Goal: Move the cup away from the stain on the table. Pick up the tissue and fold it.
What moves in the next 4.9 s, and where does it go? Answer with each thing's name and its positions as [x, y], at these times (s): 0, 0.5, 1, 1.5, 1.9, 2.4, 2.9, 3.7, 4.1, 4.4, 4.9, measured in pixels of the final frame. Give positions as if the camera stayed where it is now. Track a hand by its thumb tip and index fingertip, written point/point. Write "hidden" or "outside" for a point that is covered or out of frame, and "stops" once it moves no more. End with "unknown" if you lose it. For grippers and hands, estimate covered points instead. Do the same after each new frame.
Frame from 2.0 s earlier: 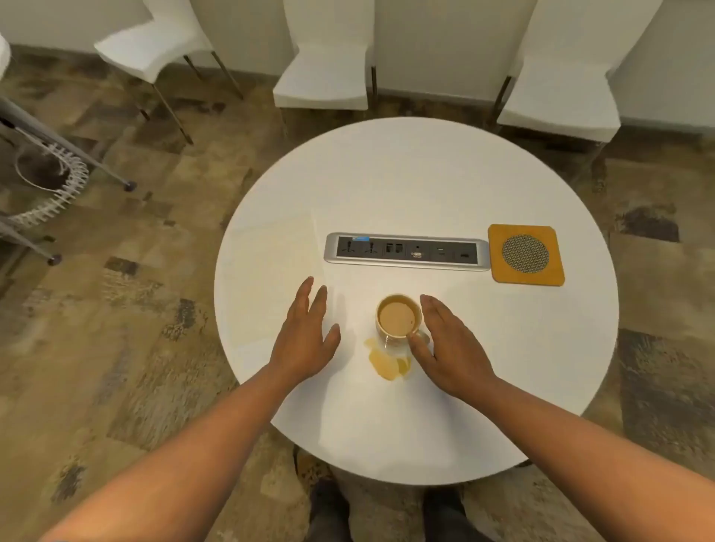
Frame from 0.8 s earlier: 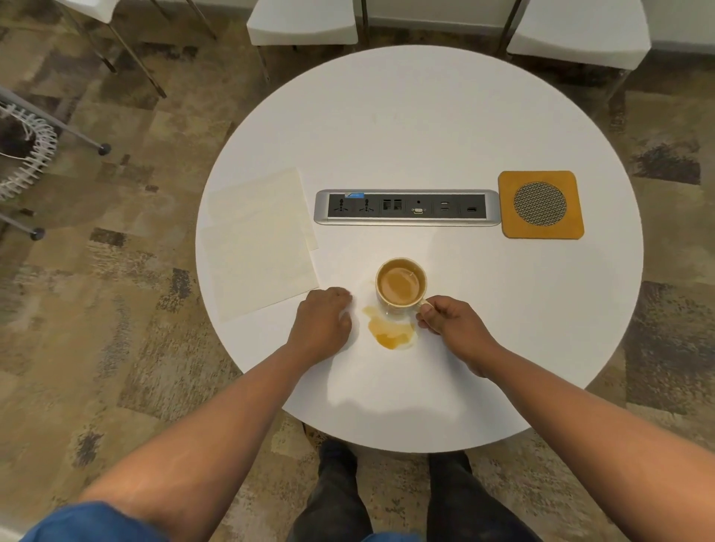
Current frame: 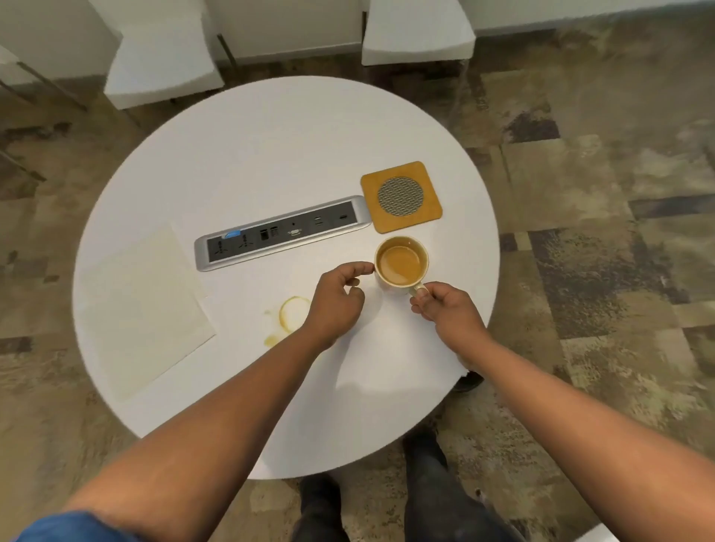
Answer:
mug with red heart pattern: [400, 265] [453, 265] [452, 266] [458, 267] stops
white paper tissue: [147, 326] [147, 326] [147, 326] [147, 326] [147, 326] [144, 323] [82, 289] [190, 305] [222, 290] [230, 280] [236, 285]
left hand: [352, 292]/[371, 267] [410, 281]/[427, 261] [401, 284]/[417, 268] [291, 318]/[300, 301] [187, 364]/[174, 331] [148, 369]/[161, 358] [55, 338]/[65, 321] [119, 326]/[136, 302] [188, 305]/[202, 273] [215, 305]/[210, 272] [236, 325]/[225, 277]
right hand: [417, 290]/[409, 297] [465, 290]/[458, 296] [463, 293]/[473, 291] [373, 323]/[371, 328] [255, 337]/[252, 329] [208, 359]/[197, 330] [167, 321]/[191, 277] [235, 290]/[225, 277] [219, 289]/[206, 278] [220, 292]/[210, 283] [233, 300]/[218, 291]

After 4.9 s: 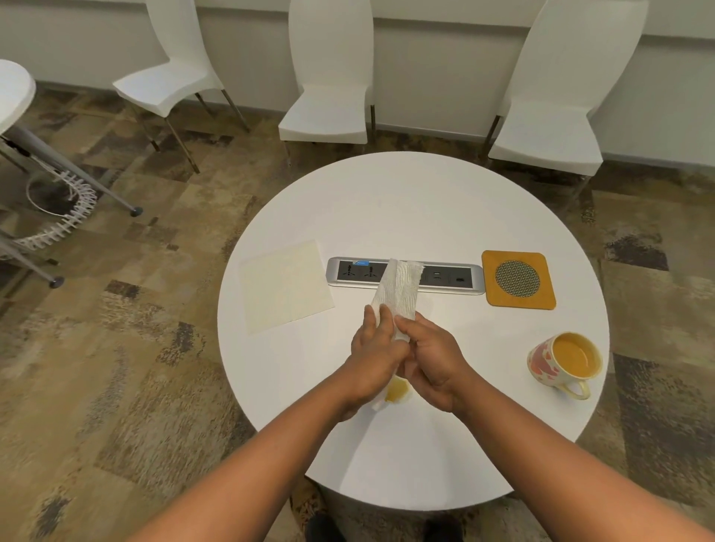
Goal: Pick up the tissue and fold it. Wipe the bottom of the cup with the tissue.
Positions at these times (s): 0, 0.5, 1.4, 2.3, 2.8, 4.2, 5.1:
mug with red heart pattern: [564, 361] [564, 361] [564, 361] [564, 361] [564, 361] [554, 356] [589, 359]
white paper tissue: [397, 307] [397, 344] [398, 360] [418, 348] [440, 354] [650, 430] [604, 410]
left hand: [405, 339]/[388, 298] [372, 314]/[369, 302] [374, 327]/[365, 274] [390, 365]/[394, 343] [407, 408]/[420, 342] [600, 393]/[557, 336] [636, 399]/[610, 332]
right hand: [395, 318]/[382, 307] [407, 317]/[393, 316] [411, 325]/[395, 326] [433, 319]/[421, 320] [461, 326]/[447, 325] [673, 425]/[646, 408] [626, 394]/[594, 379]

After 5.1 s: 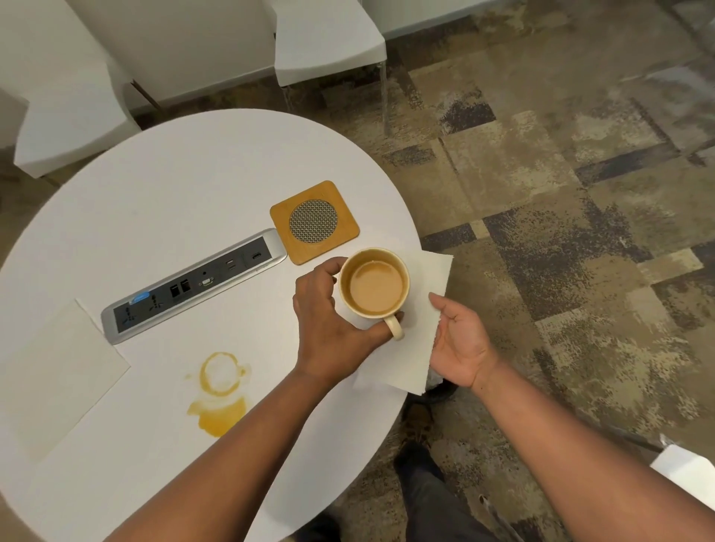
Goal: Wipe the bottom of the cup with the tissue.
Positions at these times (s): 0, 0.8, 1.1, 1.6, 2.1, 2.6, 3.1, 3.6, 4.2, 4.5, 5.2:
mug with red heart pattern: [373, 287] [374, 294] [376, 300] [371, 307] [376, 308] [370, 304] [321, 293] [307, 302] [296, 306] [297, 308] [293, 311]
white paper tissue: [414, 324] [386, 350] [389, 360] [387, 369] [391, 369] [396, 353] [409, 315] [401, 319] [397, 260] [364, 270] [361, 318]
left hand: [404, 318]/[351, 261] [405, 335]/[359, 264] [406, 343]/[363, 270] [391, 354]/[366, 276] [399, 353]/[369, 275] [406, 337]/[356, 276] [354, 322]/[302, 274] [340, 327]/[289, 283] [329, 330]/[278, 290] [329, 333]/[280, 293] [326, 338]/[277, 294]
right hand: [426, 297]/[401, 295] [415, 271]/[374, 276] [411, 275]/[371, 281] [409, 284]/[369, 292] [410, 285]/[370, 290] [415, 292]/[379, 288] [420, 292]/[404, 287] [406, 293]/[403, 286] [388, 277]/[378, 263] [370, 299]/[353, 282] [365, 327]/[359, 292]

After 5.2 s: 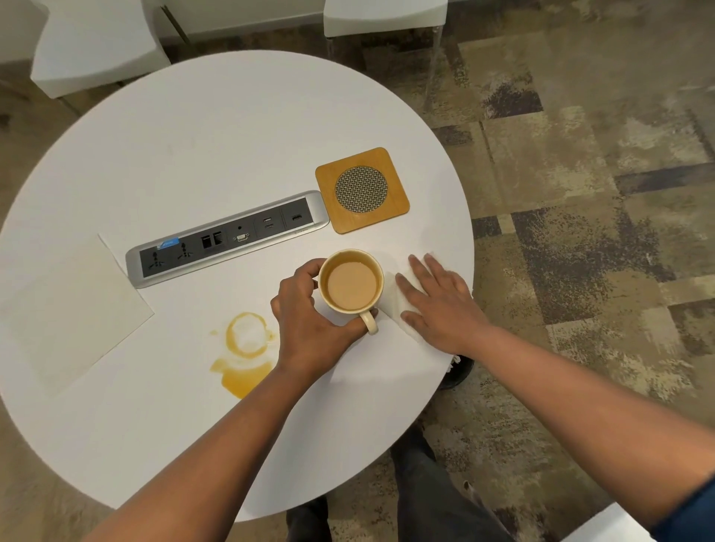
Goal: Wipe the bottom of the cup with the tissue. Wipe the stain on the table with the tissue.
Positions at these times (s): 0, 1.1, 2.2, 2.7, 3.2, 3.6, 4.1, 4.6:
mug with red heart pattern: [351, 284] [343, 275] [333, 290] [397, 279] [419, 271] [416, 276] stops
white paper tissue: [402, 300] [413, 269] [373, 376] [371, 397] [383, 397] [374, 382] [284, 299] [235, 293]
left hand: [379, 316]/[333, 263] [373, 310]/[324, 256] [361, 325]/[312, 272] [423, 314]/[386, 257] [443, 301]/[411, 249] [413, 303]/[379, 245] [140, 370]/[152, 354] [149, 387]/[147, 365]
right hand: [405, 309]/[402, 272] [430, 277]/[422, 238] [378, 375]/[360, 367] [382, 395]/[363, 386] [393, 395]/[373, 386] [383, 381]/[362, 374] [298, 298]/[290, 291] [241, 297]/[243, 298]

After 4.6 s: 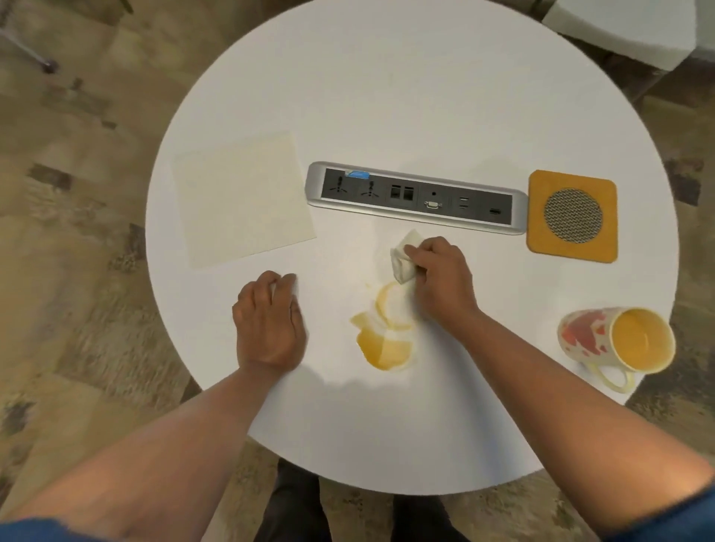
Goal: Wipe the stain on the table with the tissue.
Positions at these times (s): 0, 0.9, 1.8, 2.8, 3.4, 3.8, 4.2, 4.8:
white paper tissue: [406, 258] [415, 289] [395, 322] [387, 322] [356, 315] [356, 319] [361, 333] [398, 288]
right hand: [413, 266]/[410, 267] [428, 285]/[414, 266] [419, 333]/[413, 337] [404, 330]/[390, 323] [368, 303]/[359, 295] [371, 308]/[358, 307] [388, 324]/[377, 331] [409, 280]/[396, 288]

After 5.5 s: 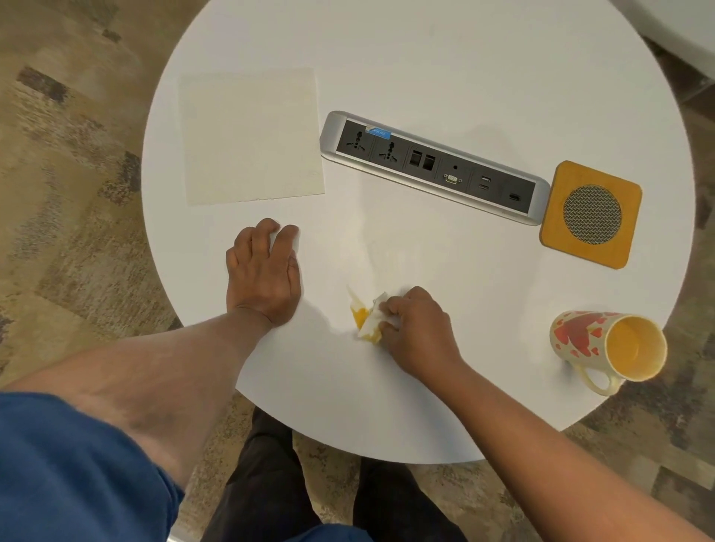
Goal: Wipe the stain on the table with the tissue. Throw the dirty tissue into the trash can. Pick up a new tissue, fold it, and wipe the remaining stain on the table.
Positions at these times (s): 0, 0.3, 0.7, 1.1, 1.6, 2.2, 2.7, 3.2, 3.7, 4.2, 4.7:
white paper tissue: [375, 317] [364, 317] [395, 316] [476, 354] [609, 452] [532, 425] hidden hidden hidden hidden hidden
white paper tissue: [251, 136] [251, 136] [251, 136] [251, 136] [251, 136] [251, 136] [251, 136] [251, 136] [259, 152] [275, 247] [279, 246]
left hand: [285, 260]/[290, 235] [286, 259]/[290, 236] [286, 261]/[290, 237] [288, 265]/[292, 237] [497, 361]/[503, 355] [518, 380]/[528, 372] [511, 380]/[532, 380] [381, 280]/[392, 268] [235, 190]/[239, 178] [252, 261]/[240, 202] [235, 258]/[240, 245]
right hand: [387, 324]/[379, 311] [372, 323]/[364, 317] [404, 320]/[403, 303] [474, 380]/[480, 348] [605, 464]/[618, 454] [530, 433]/[535, 442] [576, 436]/[562, 440] [475, 345]/[465, 322] [401, 261]/[388, 238] [289, 268]/[299, 209] [312, 258]/[306, 255]

